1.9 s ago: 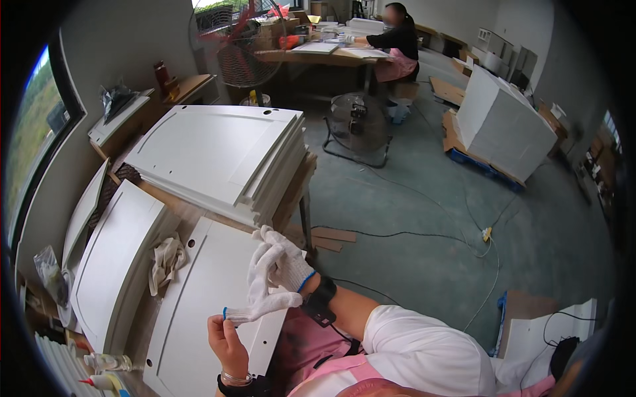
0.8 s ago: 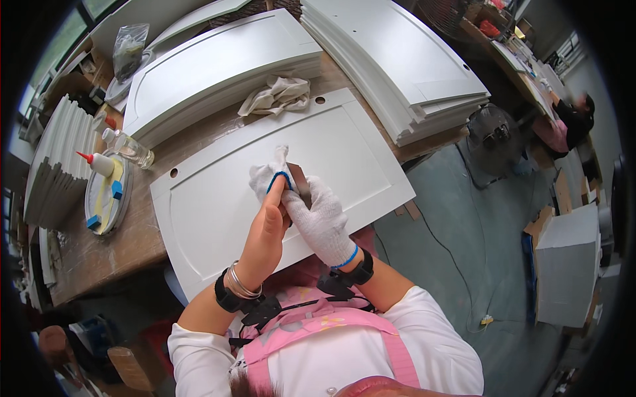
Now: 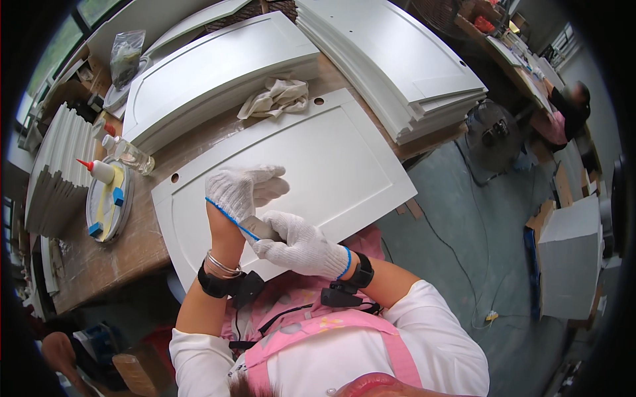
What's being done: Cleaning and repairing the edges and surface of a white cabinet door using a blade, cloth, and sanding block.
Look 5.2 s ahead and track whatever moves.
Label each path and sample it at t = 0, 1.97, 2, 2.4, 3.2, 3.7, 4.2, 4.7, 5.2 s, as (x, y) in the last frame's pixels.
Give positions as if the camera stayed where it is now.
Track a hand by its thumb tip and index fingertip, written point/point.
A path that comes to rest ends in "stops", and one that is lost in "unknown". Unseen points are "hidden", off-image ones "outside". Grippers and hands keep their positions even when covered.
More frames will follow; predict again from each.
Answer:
metal blade: hidden (378, 205) (378, 205) (295, 201) (262, 207) (279, 203) (399, 173) (397, 183) (403, 190)
left hand: (269, 183)/(286, 169) (181, 274)/(174, 249) (179, 271)/(174, 248) (180, 235)/(218, 223) (244, 208)/(315, 234) (217, 240)/(256, 242) (160, 256)/(153, 254) (181, 276)/(184, 270) (189, 288)/(214, 306)
right hand: (257, 246)/(257, 240) (368, 214)/(364, 220) (368, 215)/(365, 221) (286, 213)/(287, 220) (278, 228)/(271, 226) (277, 216)/(265, 209) (401, 185)/(407, 174) (398, 196)/(404, 181) (404, 202)/(410, 186)

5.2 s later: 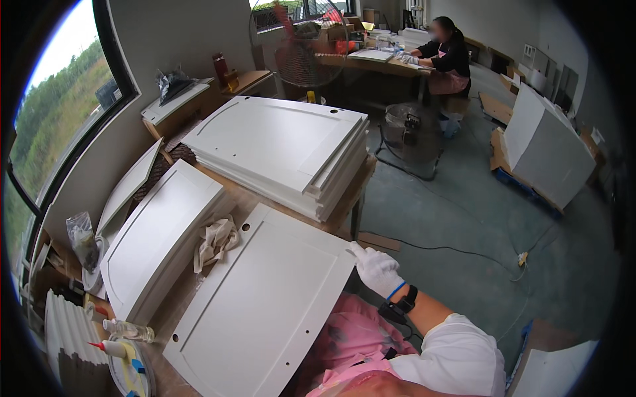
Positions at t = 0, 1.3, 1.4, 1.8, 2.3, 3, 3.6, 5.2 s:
metal blade: (351, 252) (361, 245) (358, 249) (361, 228) (336, 234) (351, 220) (350, 231) (362, 194)
right hand: (358, 260)/(354, 245) (370, 259)/(364, 240) (368, 261)/(360, 243) (369, 236)/(363, 219) (343, 238)/(337, 230) (359, 224)/(357, 216) (358, 233)/(352, 231) (363, 202)/(363, 193)

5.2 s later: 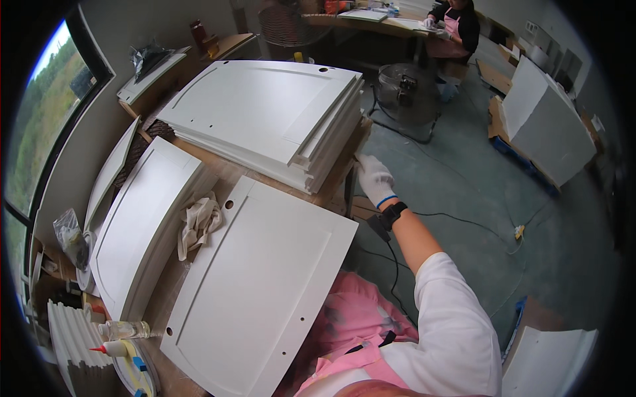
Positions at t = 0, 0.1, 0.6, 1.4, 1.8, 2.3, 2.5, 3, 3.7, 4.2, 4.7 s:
white cabinet door: (254, 286) (253, 284) (257, 281) (259, 285) (258, 285) (258, 284) (258, 284) (258, 286) (259, 287) (251, 302) (242, 316)
metal blade: (356, 159) (354, 157) (353, 156) hidden hidden (368, 198) (388, 169) (383, 172) (349, 213) (322, 244) (247, 332)
left hand: (233, 394)/(248, 385) (232, 390)/(247, 381) (227, 375)/(243, 367) (224, 379)/(240, 371) (228, 396)/(239, 382) outside/(246, 389) outside outside/(238, 389) outside/(239, 392) outside/(242, 390) outside/(244, 385)
right hand: (357, 167)/(356, 158) (358, 164)/(357, 153) (358, 167)/(355, 155) (361, 182)/(351, 164) (363, 178)/(354, 161) (368, 205)/(361, 204) (392, 178)/(384, 177) (389, 180)/(380, 181) (303, 353)/(285, 355) (327, 259)/(320, 243) (263, 340)/(249, 333)

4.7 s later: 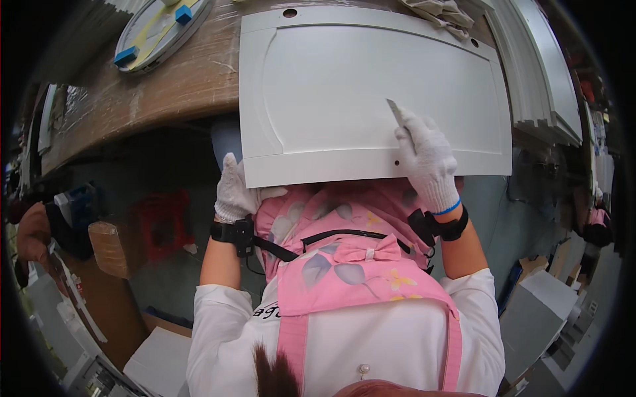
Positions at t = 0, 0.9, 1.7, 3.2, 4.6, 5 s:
white cabinet door: (378, 94) (356, 84) hidden (354, 86) (382, 98) (375, 101)
metal blade: (396, 111) hidden (267, 139) (264, 147) (433, 133) (411, 80)
left hand: (221, 155)/(265, 146) (210, 167)/(265, 151) unknown
right hand: (398, 136)/(396, 114) (295, 165)/(276, 160) (296, 148)/(269, 130) (293, 165)/(268, 150) (440, 149)/(442, 135) (417, 95)/(416, 83)

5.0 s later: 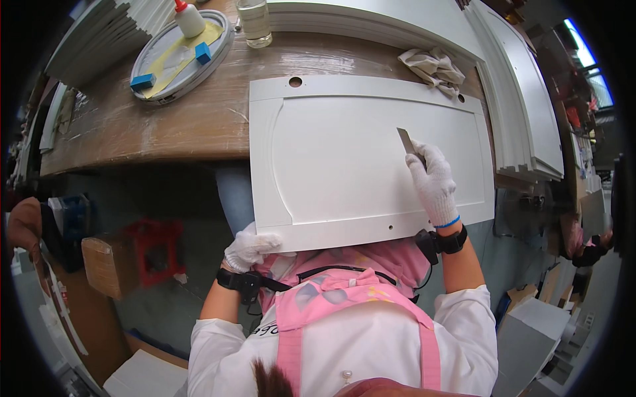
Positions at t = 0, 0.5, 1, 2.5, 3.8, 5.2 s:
white cabinet door: (373, 159) (374, 157) (372, 156) (373, 167) (358, 170) (326, 186)
metal blade: (406, 141) (298, 99) (281, 113) (333, 58) (333, 58) hidden
cream cloth: (433, 69) (433, 69) (433, 69) (308, 129) (451, 127) (466, 188)
left hand: (273, 235)/(282, 218) (280, 236)/(288, 230) (283, 239)/(292, 235) (271, 238)/(275, 231) (253, 237)/(258, 222) (206, 213)/(215, 214)
right hand: (411, 156)/(411, 145) (312, 120)/(305, 101) (292, 127)/(284, 105) (287, 153)/(278, 119) (434, 120)/(442, 105) (465, 191)/(480, 174)

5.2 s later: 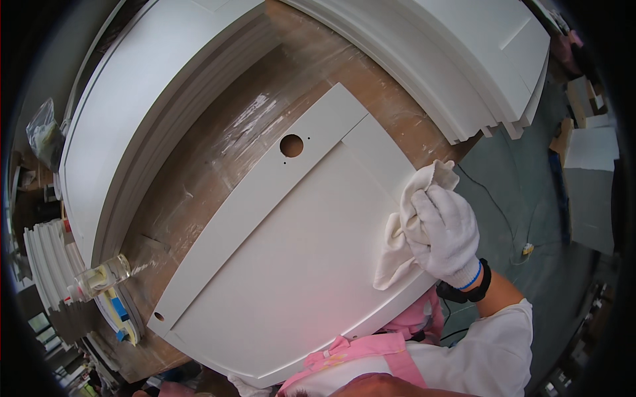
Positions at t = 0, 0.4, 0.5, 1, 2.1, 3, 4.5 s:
white cabinet door: (298, 253) (296, 250) (299, 247) (302, 226) (273, 301) (246, 345) (259, 306)
cream cloth: (412, 220) (397, 212) (372, 199) (315, 307) (332, 355) (290, 378) (308, 324)
left hand: (231, 364)/(239, 352) (233, 362)/(240, 351) (233, 361)/(241, 350) (234, 360)/(231, 348) (232, 364)/(240, 354) (239, 394)/(242, 375) (261, 379)/(246, 347)
right hand: (413, 227)/(419, 195) (392, 225)/(391, 195) (347, 212)/(339, 182) (315, 351)/(304, 343) (320, 392)/(306, 384) (286, 393)/(259, 387) (155, 240)/(159, 213)

